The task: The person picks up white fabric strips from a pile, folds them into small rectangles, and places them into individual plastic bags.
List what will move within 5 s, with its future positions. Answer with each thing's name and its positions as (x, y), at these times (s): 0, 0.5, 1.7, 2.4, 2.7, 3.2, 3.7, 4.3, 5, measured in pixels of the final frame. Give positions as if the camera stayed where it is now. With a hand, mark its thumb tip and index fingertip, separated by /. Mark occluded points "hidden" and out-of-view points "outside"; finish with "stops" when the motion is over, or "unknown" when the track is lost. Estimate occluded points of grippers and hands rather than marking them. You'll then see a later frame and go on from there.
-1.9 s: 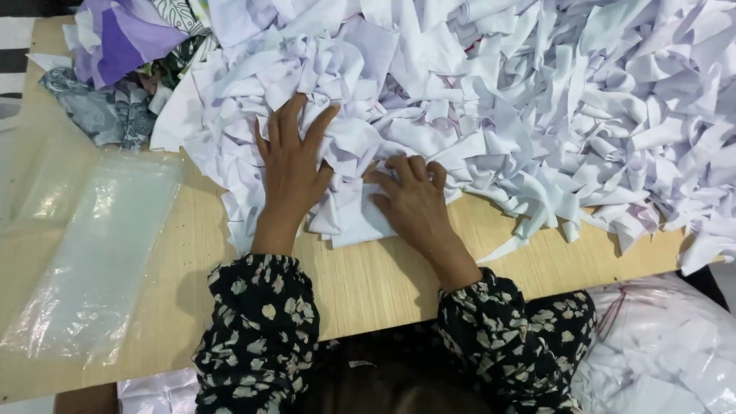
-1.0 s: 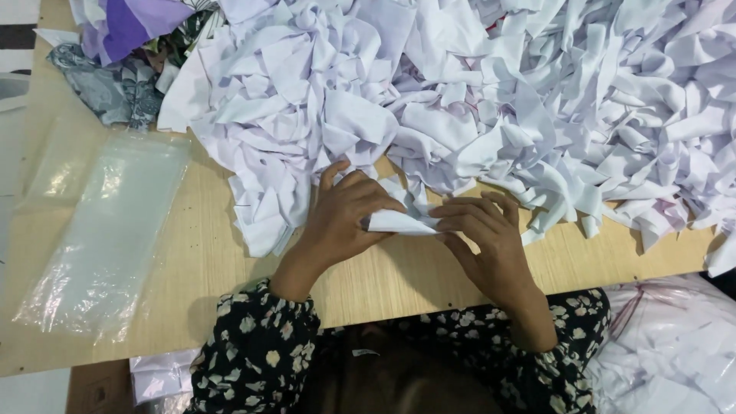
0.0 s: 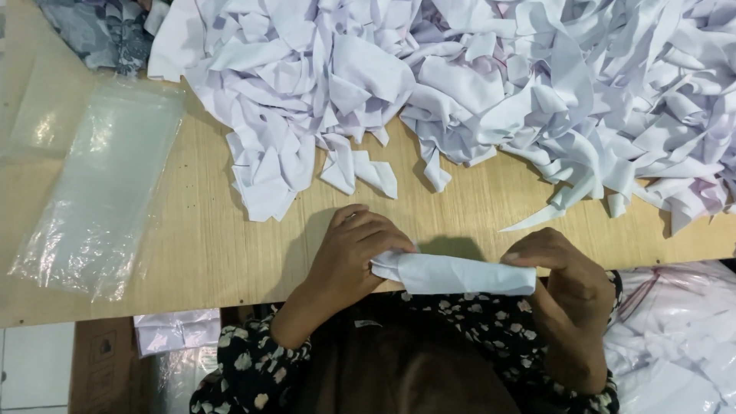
white rectangular fabric strip: (454, 275) (388, 232) (425, 225) (394, 227) stops
left hand: (414, 266)/(410, 250) (312, 243)/(330, 239) (323, 242)/(311, 217) (300, 243)/(290, 214) (299, 238)/(297, 223) (335, 247)/(325, 236) (366, 247)/(362, 242) (338, 213)/(330, 207) (316, 235)/(295, 221)
right hand: (516, 272)/(508, 263) (450, 237)/(437, 242) (534, 226)/(550, 206) (390, 260)/(377, 250) (401, 252)/(398, 254) (465, 230)/(456, 222) (432, 234)/(435, 218) (442, 241)/(451, 227) (445, 237)/(444, 235)

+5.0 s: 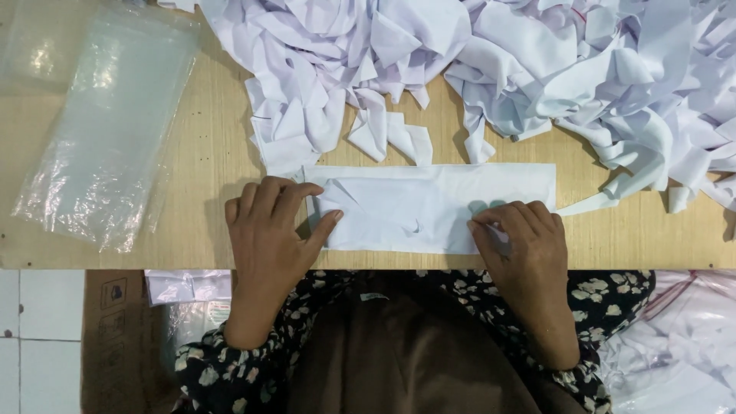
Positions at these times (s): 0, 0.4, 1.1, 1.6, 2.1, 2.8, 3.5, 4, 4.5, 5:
white rectangular fabric strip: (430, 208) (429, 209) (430, 212) (436, 216) (439, 217) (371, 210) (386, 218) (426, 206) (429, 202) (440, 197)
left hand: (339, 209)/(317, 192) (327, 202)/(313, 204) (404, 255)/(395, 191) (413, 263)/(403, 197) (397, 252)/(383, 191) (312, 202)/(304, 176) (349, 187)/(341, 167) (382, 229)/(377, 196) (369, 232)/(371, 197) (398, 249)/(408, 206)
right hand: (478, 223)/(477, 220) (470, 213)/(471, 208) (531, 192)/(563, 171) (563, 201)/(571, 201) (554, 204)/(562, 190) (361, 206)/(357, 180) (422, 226)/(450, 213) (469, 167)/(474, 152) (396, 272)/(402, 247) (429, 240)/(432, 235)

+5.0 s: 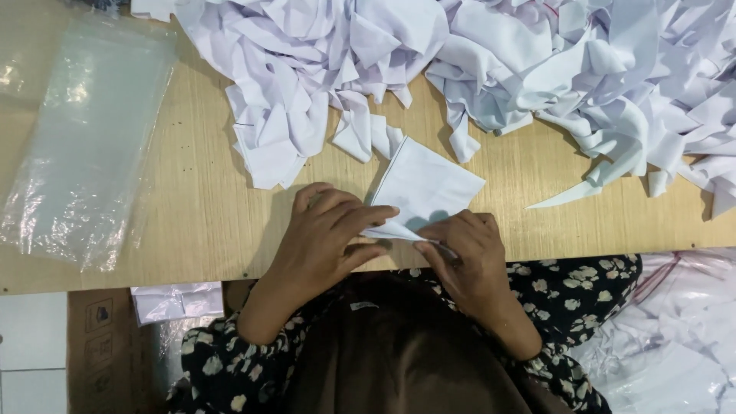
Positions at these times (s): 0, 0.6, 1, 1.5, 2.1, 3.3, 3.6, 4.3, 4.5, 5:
white rectangular fabric strip: (423, 195) (424, 203) (423, 217) (407, 211) (426, 207) (403, 177) (352, 203) stops
clear plastic bag: hidden hidden hidden hidden hidden hidden hidden (71, 157) (71, 167) (162, 233)
left hand: (385, 250)/(392, 207) (395, 229)/(397, 185) (407, 258)/(407, 221) (395, 207)/(385, 187) (418, 211)/(413, 196) (393, 210)/(408, 178) (342, 236)/(339, 207) (144, 265)/(146, 252) (115, 277)/(107, 259) (102, 290)/(69, 255)
right hand: (416, 239)/(419, 234) (416, 247)/(419, 239) (434, 244)/(434, 238) (427, 192)/(428, 178) (432, 223)/(454, 161) (395, 238)/(399, 206) (367, 242)/(369, 211) (164, 266)/(125, 245) (162, 257)/(144, 245) (224, 241)/(219, 244)

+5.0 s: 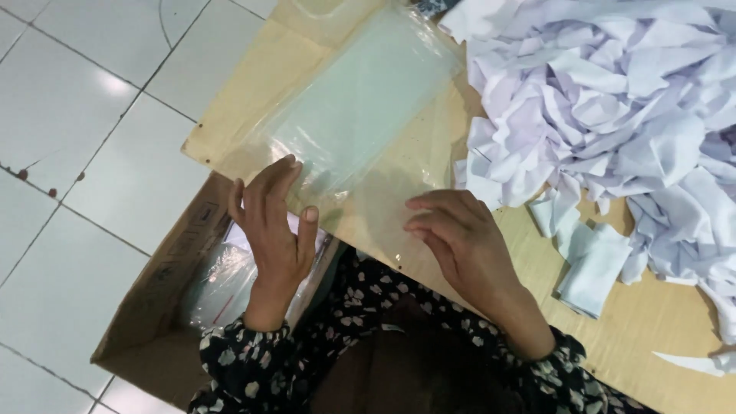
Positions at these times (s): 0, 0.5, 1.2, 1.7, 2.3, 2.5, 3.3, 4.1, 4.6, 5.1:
white rectangular fabric strip: (595, 271) (625, 278) (667, 291) (652, 331) (624, 303) (620, 298) (654, 325) (620, 323) (626, 306) (645, 307)
clear plastic bag: (397, 195) (477, 234) (551, 267) (551, 267) (551, 267) (551, 267) (531, 262) (540, 292) (617, 321) (720, 344)
left hand: (313, 209)/(301, 166) (478, 295)/(488, 278) (571, 316)/(581, 278) (603, 328)/(581, 234) (586, 296)/(587, 278) (583, 281)/(574, 265) (575, 293)/(551, 295) (599, 334)/(610, 314) (592, 327)/(581, 298) (625, 329)/(620, 287)
right hand: (414, 227)/(406, 225) (631, 286)/(642, 285) (630, 295)/(646, 294) (618, 334)/(612, 307) (612, 306)/(615, 300) (578, 309)/(610, 293) (640, 338)/(649, 323) (583, 306)/(581, 311) (628, 311)/(623, 316) (715, 362)/(722, 362)

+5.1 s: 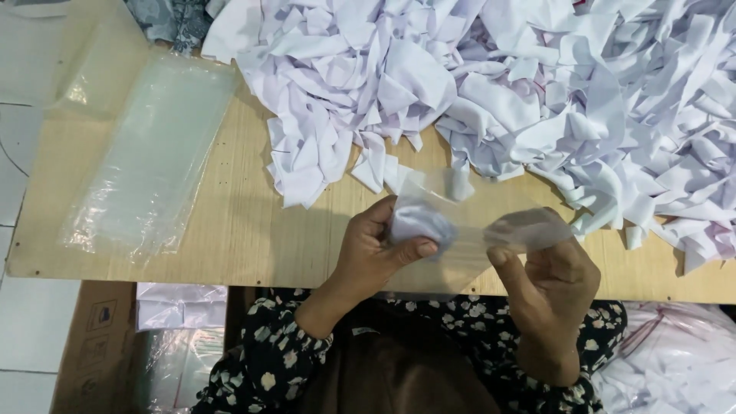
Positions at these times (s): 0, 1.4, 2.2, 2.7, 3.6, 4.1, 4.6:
white rectangular fabric strip: (421, 227) (331, 237) (271, 212) (252, 205) stops
clear plastic bag: (466, 232) (325, 172) (275, 165) (263, 167) stops
wide tapered white fabric piece: hidden hidden hidden (479, 138) (476, 189) (447, 252) (436, 222)
narrow white fabric scrap: hidden hidden hidden hidden hidden (473, 212) (487, 238)
left hand: (433, 250)/(427, 214) (344, 204)/(314, 165) (315, 213)/(309, 170) (368, 212)/(373, 174) (439, 240)/(429, 176) (412, 254)/(404, 244) (313, 194)/(299, 191)
right hand: (494, 245)/(500, 243) (387, 257)/(405, 194) (324, 305)/(318, 236) (462, 174)/(478, 121) (480, 209)/(480, 206) (441, 268)/(444, 260) (537, 256)/(543, 244)

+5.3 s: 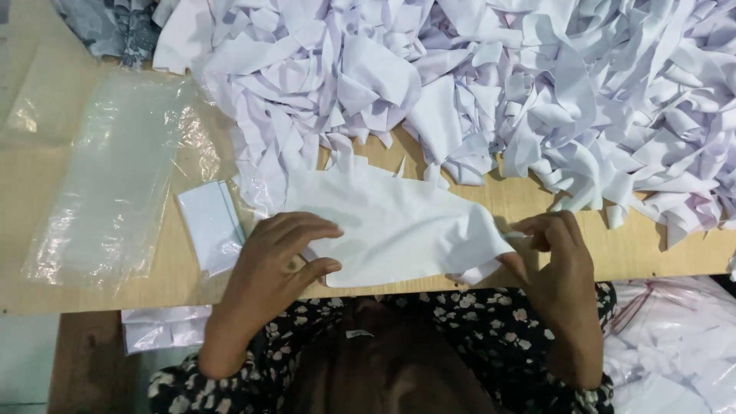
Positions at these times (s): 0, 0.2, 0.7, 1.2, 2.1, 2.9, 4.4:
wide tapered white fabric piece: (391, 228) (390, 229) (404, 232) (409, 226) (400, 234) stops
narrow white fabric scrap: (483, 265) (485, 266) (580, 227) (698, 194) hidden hidden hidden
long white fabric piece: hidden hidden hidden hidden (397, 202) (448, 307) (412, 228)
left hand: (337, 267)/(338, 234) (401, 260)/(409, 213) (416, 271)/(419, 218) (464, 292)/(473, 239) (334, 254)/(326, 239) (413, 324)/(411, 310) (291, 219)/(302, 210)
right hand: (500, 254)/(521, 229) (461, 273)/(507, 240) (628, 224)/(622, 216) outside (403, 235)/(412, 216) (471, 301)/(472, 283) (491, 244)/(479, 243)

